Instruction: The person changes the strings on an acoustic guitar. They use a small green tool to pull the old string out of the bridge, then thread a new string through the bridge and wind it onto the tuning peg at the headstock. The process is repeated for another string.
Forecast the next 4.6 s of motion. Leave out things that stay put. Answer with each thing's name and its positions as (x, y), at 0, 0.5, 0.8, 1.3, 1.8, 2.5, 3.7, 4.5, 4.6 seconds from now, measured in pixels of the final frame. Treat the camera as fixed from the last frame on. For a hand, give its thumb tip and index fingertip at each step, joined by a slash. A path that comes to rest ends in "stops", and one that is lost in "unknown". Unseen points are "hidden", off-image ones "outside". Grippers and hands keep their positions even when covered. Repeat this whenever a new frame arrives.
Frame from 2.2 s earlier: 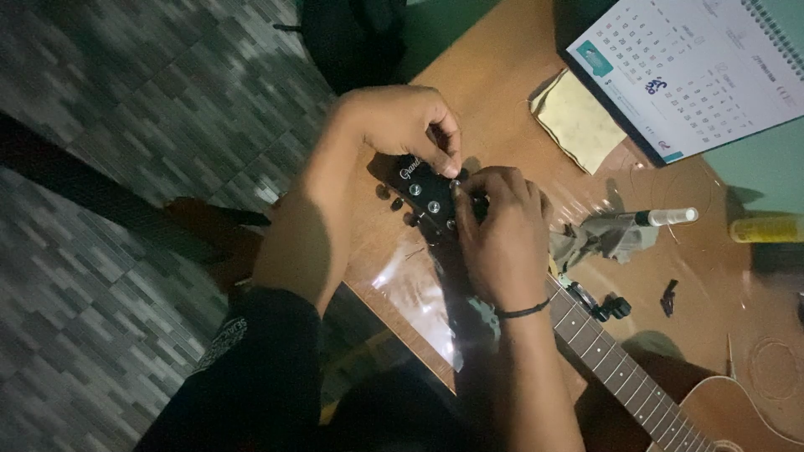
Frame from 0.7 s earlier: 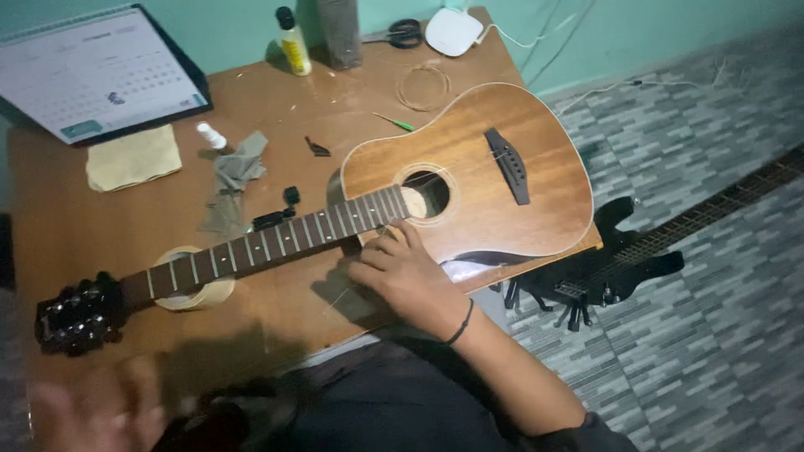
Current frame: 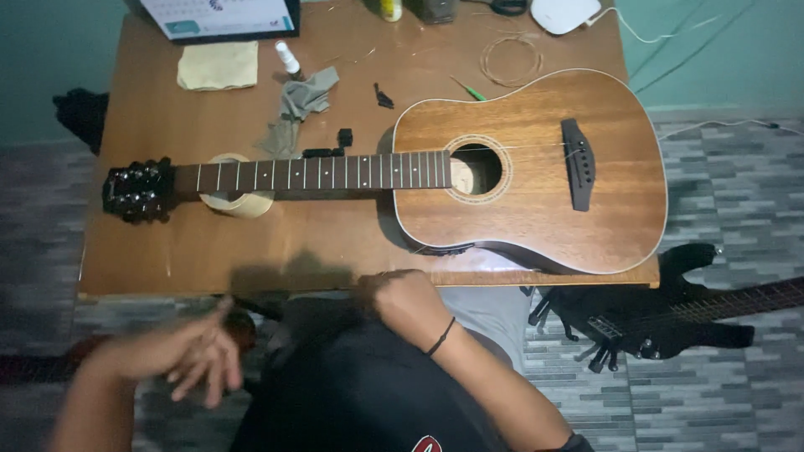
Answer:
small green screwdriver: (470, 89) (470, 89) (470, 89) (478, 100) (543, 82) (582, 145) (570, 157) stops
left hand: (211, 301)/(224, 382) (222, 62)/(213, 13) (446, 56)/(456, 46) (470, 99)/(474, 97) (546, 86)/(552, 76) (575, 167)/(574, 172) (553, 177)/(552, 179) (564, 175)/(558, 176) (562, 176)/(556, 177)
right hand: (365, 298)/(368, 300) (352, 303)/(349, 303) (353, 296)/(331, 279) (429, 285)/(409, 269) (545, 245)/(549, 235) (606, 162)/(613, 144) (579, 169)/(576, 142) stops

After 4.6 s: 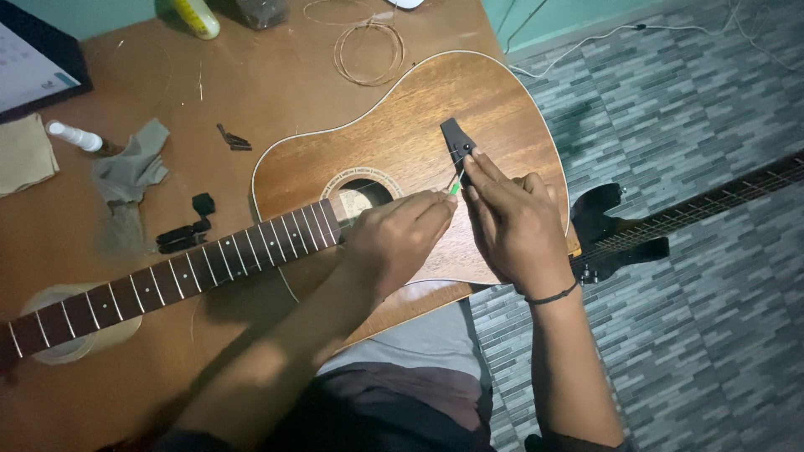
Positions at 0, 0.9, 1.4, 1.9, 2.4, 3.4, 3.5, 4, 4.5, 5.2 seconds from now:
small green screwdriver: (456, 185) (452, 187) (452, 182) (440, 162) (439, 166) (455, 154) (439, 161) (213, 201) (215, 225) (205, 210)
thin metal guitar string: (314, 208) (314, 208) (314, 208) (314, 208) (314, 208) (314, 208) (314, 208) (298, 213) (271, 228) (273, 216)
black bridge pin: (467, 147) (467, 147) (467, 147) (467, 147) (470, 149) hidden hidden (342, 82) (240, 120) hidden
left hand: (457, 208)/(451, 211) (448, 214)/(442, 216) (440, 206)/(437, 210) (418, 168)/(411, 177) (429, 169)/(417, 181) (446, 167)/(435, 166) (441, 167)/(419, 174) (264, 229)/(210, 251) (229, 248)/(188, 262) (224, 218)/(203, 212)
right hand: (472, 193)/(462, 160) (467, 194)/(457, 164) (487, 176)/(489, 141) (473, 158)/(468, 148) (477, 163)/(471, 149) (489, 149)/(480, 143) (481, 149)/(473, 140) (320, 92)/(315, 69) (225, 129)/(219, 120) (176, 213)/(156, 197)

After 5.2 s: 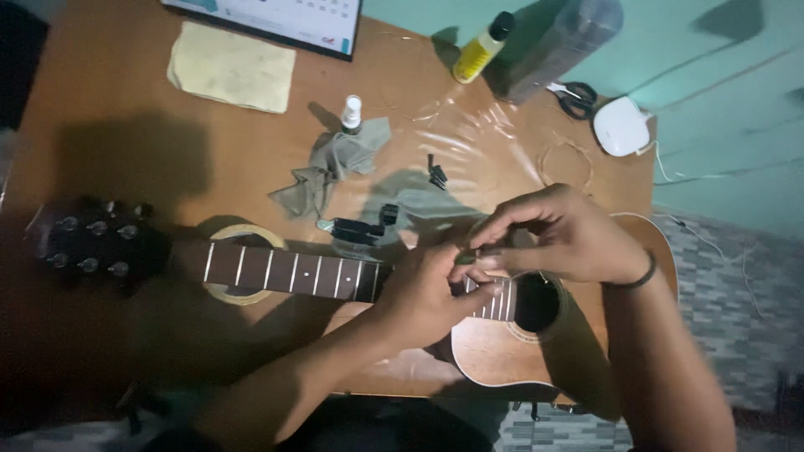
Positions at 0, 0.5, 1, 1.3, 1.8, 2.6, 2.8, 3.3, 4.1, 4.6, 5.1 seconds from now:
small green screwdriver: (471, 257) (486, 195) (415, 210) stops
thin metal guitar string: (501, 284) (508, 295) (480, 270) (482, 314) outside outside outside outside outside outside outside
left hand: (500, 282)/(483, 265) (498, 303)/(484, 285) (469, 301)/(445, 295) (482, 390)/(442, 398) outside outside outside outside outside outside outside
right hand: (490, 268)/(476, 244) (489, 189)/(487, 180) (437, 179)/(436, 170) (534, 328)/(519, 326) outside outside outside outside outside outside outside

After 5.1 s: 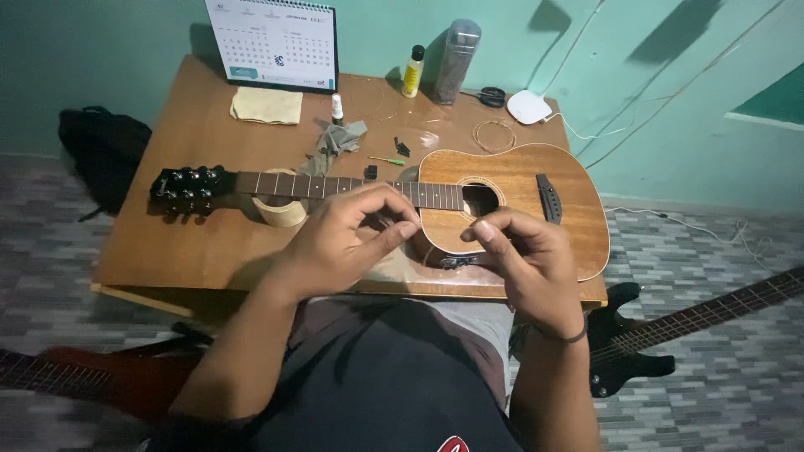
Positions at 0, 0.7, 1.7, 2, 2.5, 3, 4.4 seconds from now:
thin metal guitar string: (442, 241) (428, 261) (440, 240) (440, 242) (460, 199) stops
left hand: (412, 226)/(413, 227) (439, 287)/(439, 279) (424, 232)/(426, 235) (388, 205)/(384, 208) (400, 204)/(399, 205) (387, 193)/(385, 204) (388, 195)/(383, 208)
right hand: (472, 228)/(460, 242) (458, 231)/(463, 237) (454, 237)/(453, 237) (496, 263)/(488, 266) (542, 232)/(534, 235) (547, 229)/(539, 232) (550, 245)/(536, 244)

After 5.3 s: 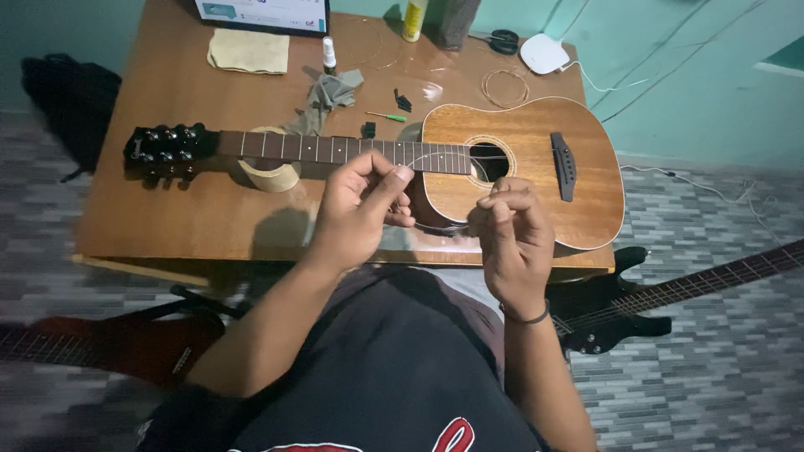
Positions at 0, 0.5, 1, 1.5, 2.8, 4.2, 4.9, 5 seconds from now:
thin metal guitar string: (450, 182) (420, 171) (475, 168) (471, 194) (440, 189) (471, 183) (452, 204) (454, 204)
left hand: (407, 171)/(405, 186) (361, 146)/(360, 161) (397, 167)/(394, 178) (426, 187)/(423, 199) (414, 181)/(412, 193) (430, 213)/(418, 215) (443, 217)/(432, 228) (436, 212)/(427, 223)
right hand: (497, 203)/(478, 201) (494, 242)/(481, 246) (563, 212)/(552, 212) (458, 208)/(457, 202) (453, 209)/(456, 206) (544, 205)/(528, 203) (482, 228)/(478, 228) (488, 231)/(483, 228)

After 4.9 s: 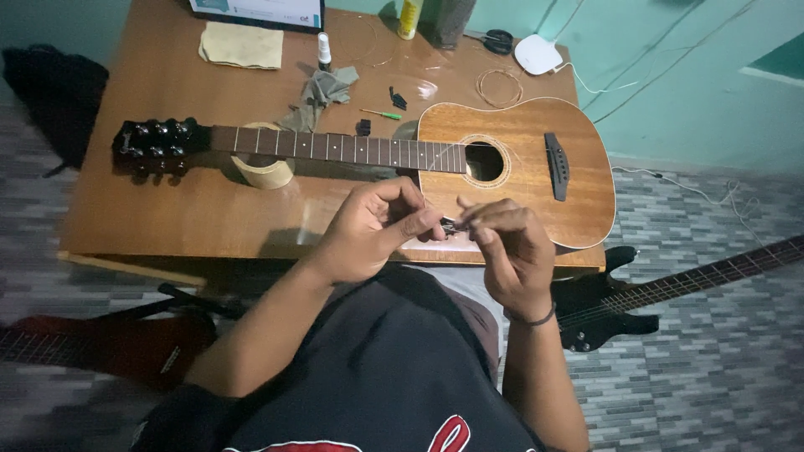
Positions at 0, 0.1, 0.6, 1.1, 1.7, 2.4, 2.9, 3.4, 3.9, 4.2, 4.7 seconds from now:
thin metal guitar string: (450, 201) (452, 201) (449, 203) (447, 187) (478, 189) (459, 205) (448, 195) (468, 179) (451, 203) (460, 188) (455, 202)
left hand: (441, 214)/(430, 225) (434, 209)/(425, 219) (445, 219)/(434, 228) (414, 195)/(407, 207) (446, 223)/(432, 227) (453, 234)/(444, 239) (417, 199)/(410, 209) (429, 211)/(414, 216) (453, 238)/(448, 243) (445, 230)/(438, 239) (430, 223)/(425, 214)
right hand: (480, 225)/(475, 225) (486, 228)/(480, 226) (465, 224)/(470, 220) (487, 229)/(488, 226) (544, 205)/(541, 205) (484, 229)/(488, 231) (478, 234)/(492, 214) (530, 209)/(522, 203) (462, 235)/(469, 231) (472, 236)/(481, 233) (469, 233)/(470, 239)

